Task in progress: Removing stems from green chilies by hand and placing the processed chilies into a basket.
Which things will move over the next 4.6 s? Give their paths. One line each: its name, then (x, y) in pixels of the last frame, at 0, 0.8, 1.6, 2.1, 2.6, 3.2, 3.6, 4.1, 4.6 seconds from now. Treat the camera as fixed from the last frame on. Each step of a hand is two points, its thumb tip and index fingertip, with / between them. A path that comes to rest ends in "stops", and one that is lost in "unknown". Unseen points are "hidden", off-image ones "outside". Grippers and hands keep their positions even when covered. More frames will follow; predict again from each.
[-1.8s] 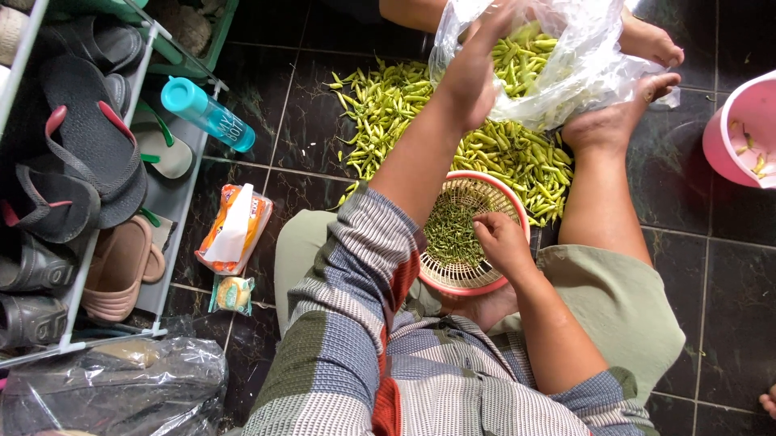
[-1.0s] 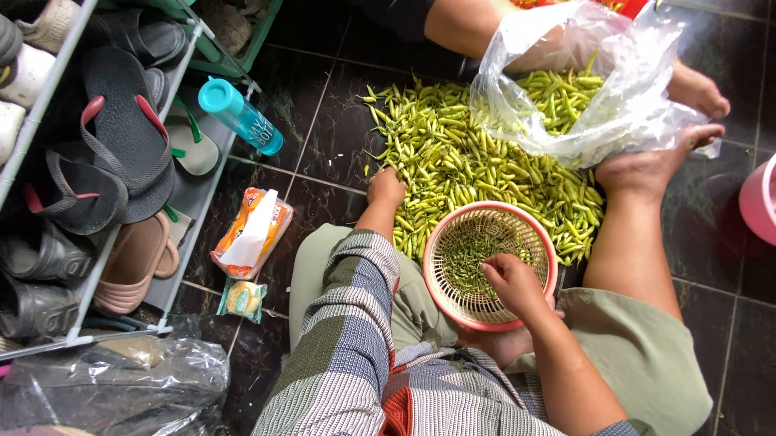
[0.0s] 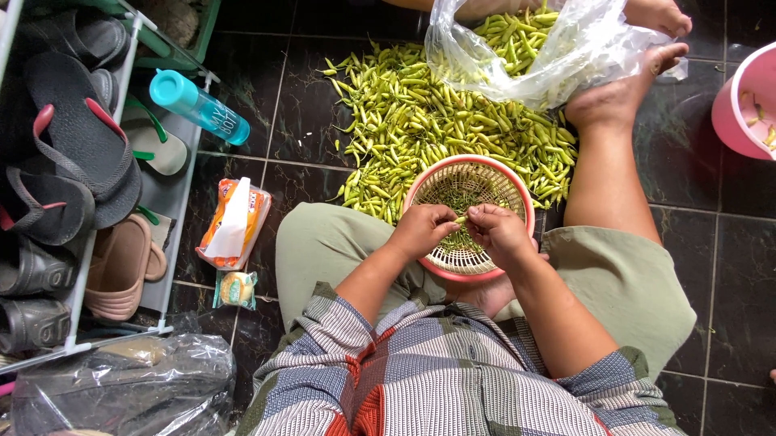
small bunch of green chilies: (458, 220) (449, 221) (444, 210) (450, 215) (443, 210) (442, 209) hidden hidden hidden
left hand: (455, 228)/(455, 222) (452, 222)/(452, 219) (459, 218)/(453, 209) (451, 211)/(455, 200) (446, 201)/(453, 198) (453, 215)/(453, 210) (480, 28)/(482, 44) (385, 120)/(378, 110) (386, 125)/(373, 114)
right hand: (471, 207)/(469, 212) (474, 219)/(468, 212) (465, 215)/(469, 212) (470, 215)/(468, 210) (447, 227)/(451, 221) (474, 210)/(473, 212) (469, 214)/(466, 207) (459, 214)/(459, 210) (451, 219)/(448, 215)

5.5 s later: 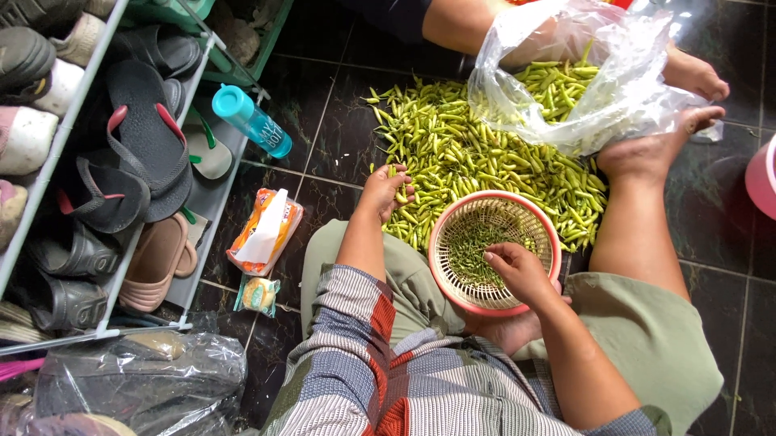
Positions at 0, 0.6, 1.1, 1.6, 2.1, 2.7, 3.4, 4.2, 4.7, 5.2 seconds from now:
small bunch of green chilies: (398, 185) (470, 248) (478, 263) (474, 258) (480, 247) (474, 259) (481, 252) (474, 255) (479, 247) (472, 252)
left hand: (402, 173)/(402, 167) (462, 216)/(487, 229) (473, 224)/(498, 246) (488, 248)/(493, 247) (491, 248)/(492, 244) (475, 239)/(483, 242) (497, 257)/(494, 249) (481, 241)/(483, 241) (488, 245)/(488, 245) (478, 236)/(485, 235)
right hand: (490, 260)/(488, 254) (507, 241)/(506, 232) (493, 251)/(490, 247) (498, 245)/(501, 241) (509, 240)/(511, 236) (490, 260)/(490, 256) (501, 248)/(500, 247) (495, 250)/(498, 245) (503, 239)/(504, 243) (490, 258)/(489, 254)

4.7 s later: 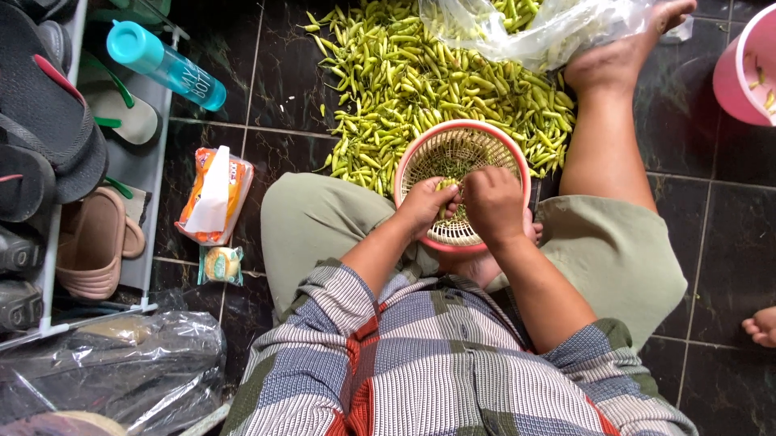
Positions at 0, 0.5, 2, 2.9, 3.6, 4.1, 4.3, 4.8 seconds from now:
small bunch of green chilies: (446, 190) (439, 196) (438, 185) (463, 70) hidden hidden hidden hidden
small bunch of green chilies: hidden hidden hidden hidden hidden (359, 126) (342, 127) (437, 181)
left hand: (455, 186)/(455, 186) (444, 178)/(451, 176) (442, 171)/(441, 164) (459, 46)/(468, 47) (335, 150)/(314, 159) (377, 128)/(358, 126) (354, 132)/(347, 120) (444, 191)/(448, 163)
right hand: (470, 179)/(471, 183) (458, 200)/(457, 196) (447, 206)/(449, 204) (467, 196)/(465, 189) (459, 204)/(458, 198) (456, 200)/(457, 193) (459, 202)/(460, 194) (471, 179)/(469, 168)

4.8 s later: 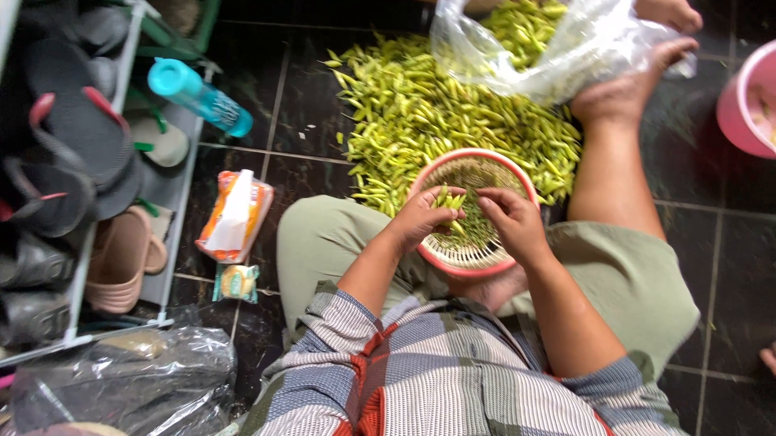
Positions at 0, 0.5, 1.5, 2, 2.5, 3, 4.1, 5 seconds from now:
small bunch of green chilies: (449, 206) (466, 217) (461, 222) (443, 204) (450, 203) (448, 208) (446, 206) (450, 215)
left hand: (456, 215)/(460, 189) (467, 238)/(468, 193) (474, 223)/(473, 210) (446, 194)/(441, 192) (456, 201)/(448, 195) (448, 197)/(443, 195) (433, 193)/(444, 188) (469, 208)/(468, 200)
right hand: (482, 205)/(480, 193) (464, 226)/(470, 220) (488, 208)/(489, 205) (450, 229)/(463, 229) (470, 217)/(477, 221) (467, 217)/(468, 218) (481, 208)/(474, 202) (485, 213)/(483, 206)

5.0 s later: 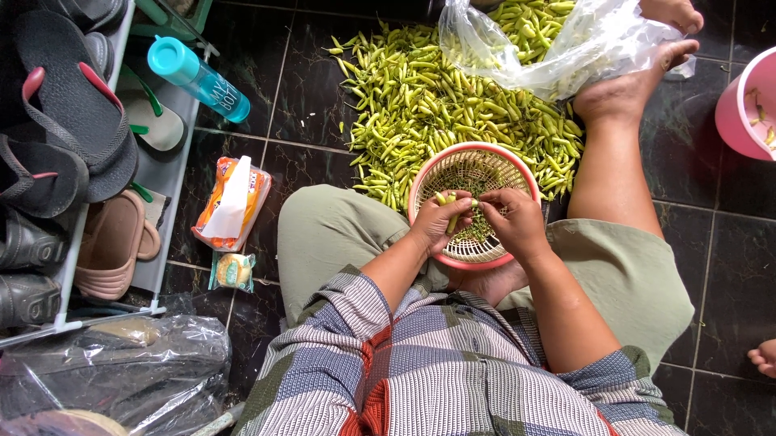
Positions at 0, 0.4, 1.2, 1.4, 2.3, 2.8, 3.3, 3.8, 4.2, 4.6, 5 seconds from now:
left hand: (467, 201)/(466, 194) (458, 187)/(457, 174) (399, 111)/(376, 100) (400, 130)/(363, 136) (407, 120)/(391, 117) (416, 116)/(405, 107) (469, 172)/(466, 165) (475, 196)/(469, 195) (427, 134)/(419, 130) (399, 137)/(373, 143) (390, 138)/(379, 136)
right hand: (483, 207)/(482, 200) (490, 203)/(490, 191) (490, 198)/(488, 190) (485, 201)/(482, 195) (540, 49)/(547, 52) (554, 43)/(558, 47) (466, 187)/(466, 182) (486, 200)/(480, 195) (529, 83)/(578, 46) (675, 28)/(622, 2) (517, 203)/(508, 200)

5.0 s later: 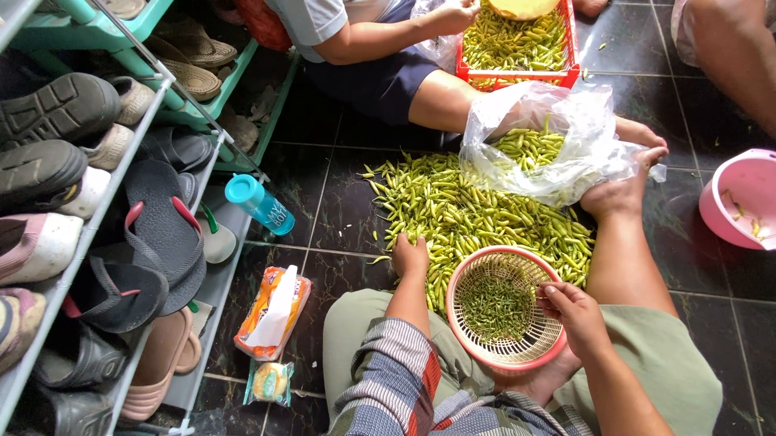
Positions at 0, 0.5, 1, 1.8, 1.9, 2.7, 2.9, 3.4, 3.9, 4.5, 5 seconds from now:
small bunch of green chilies: (411, 237) (408, 237) (493, 295) (486, 302) (491, 303) (495, 313) (496, 319) (479, 305) (488, 304) stops
left hand: (420, 238)/(408, 237) (419, 234)/(413, 231) (490, 286)/(486, 287) (496, 302)/(496, 296) (502, 308)/(501, 303) (503, 320)/(507, 321) (502, 324)/(504, 316) (488, 301)/(489, 298) (505, 311)/(499, 304) (509, 315)/(504, 309) (501, 308)/(495, 301)
right hand: (552, 290)/(542, 287) (528, 296)/(523, 289) (504, 301)/(502, 287) (513, 300)/(509, 293) (516, 296)/(509, 289) (504, 305)/(511, 307) (503, 309)/(508, 312) (518, 294)/(520, 299) (515, 295)/(510, 300) (511, 300)/(505, 303) (527, 290)/(528, 283)

